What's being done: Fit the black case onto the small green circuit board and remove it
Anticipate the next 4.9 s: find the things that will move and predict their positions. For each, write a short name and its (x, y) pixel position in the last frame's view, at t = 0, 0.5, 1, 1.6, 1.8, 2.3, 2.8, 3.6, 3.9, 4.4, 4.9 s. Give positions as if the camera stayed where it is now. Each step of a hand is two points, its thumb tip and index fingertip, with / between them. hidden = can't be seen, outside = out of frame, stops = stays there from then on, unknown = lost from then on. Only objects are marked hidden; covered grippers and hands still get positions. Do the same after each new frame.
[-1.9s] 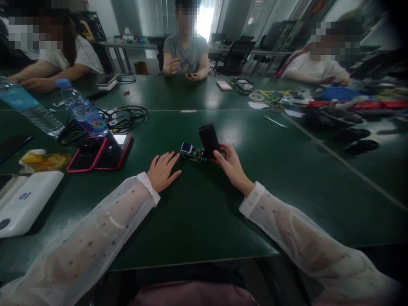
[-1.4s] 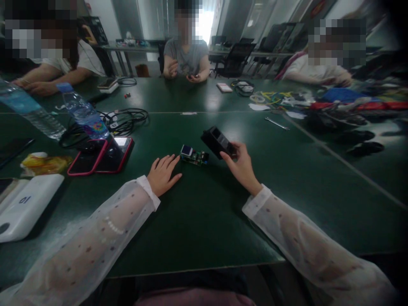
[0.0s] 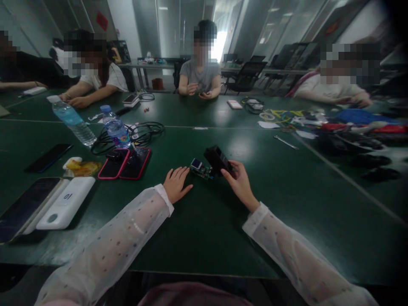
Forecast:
black plastic case: (219, 161) (225, 165) (223, 165) (211, 165) (209, 165) (204, 170) (200, 175) stops
left hand: (192, 184)/(189, 169) (191, 184)/(188, 169) (192, 185)/(188, 168) (191, 185)/(188, 168) (192, 185)/(188, 168) (192, 184)/(187, 166) (193, 183)/(184, 162) (187, 172)/(186, 166) (188, 173)/(186, 167) (187, 172)/(187, 168) (192, 183)/(189, 165)
right hand: (222, 171)/(227, 162) (225, 170)/(232, 163) (224, 172)/(230, 162) (215, 175)/(220, 162) (212, 175)/(217, 162) (208, 179)/(211, 166) (208, 182)/(206, 170) (205, 187)/(207, 171) stops

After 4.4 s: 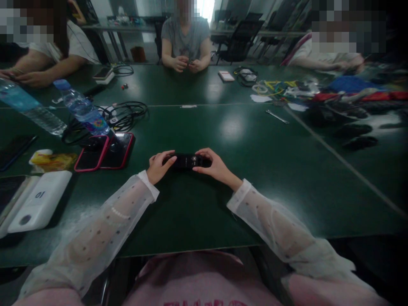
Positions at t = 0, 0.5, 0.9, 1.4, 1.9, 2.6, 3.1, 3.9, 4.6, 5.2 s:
left hand: (175, 156)/(175, 152) (180, 167)/(176, 148) (180, 164)/(176, 148) (180, 164)/(174, 149) (180, 166)/(174, 144) (179, 161)/(178, 152) (181, 167)/(179, 153) (178, 170)/(178, 152) (183, 177)/(180, 150) (182, 175)/(181, 159)
right hand: (195, 169)/(197, 154) (195, 169)/(197, 155) (195, 168)/(196, 155) (194, 166)/(197, 149) (195, 167)/(195, 147) (195, 166)/(194, 152) (198, 164)/(198, 153) (199, 165)/(200, 153) (200, 169)/(190, 161) (201, 169)/(190, 162)

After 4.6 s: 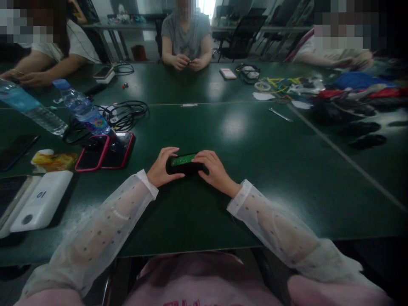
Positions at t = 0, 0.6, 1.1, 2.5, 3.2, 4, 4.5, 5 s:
black plastic case: (187, 167) (186, 166) (186, 166) (193, 160) (195, 156) (196, 154) (198, 154) (200, 152)
left hand: (183, 177)/(180, 150) (183, 175)/(181, 158) (182, 173)/(181, 159) (183, 171)/(179, 151) (182, 170)/(179, 154) (182, 170)/(183, 156) (182, 170)/(183, 155) unknown
right hand: (201, 169)/(190, 161) (201, 169)/(190, 162) (200, 170)/(191, 159) (201, 157)/(199, 156) (198, 164)/(200, 149) (199, 163)/(201, 147) (200, 163)/(202, 146) (203, 161)/(205, 145)

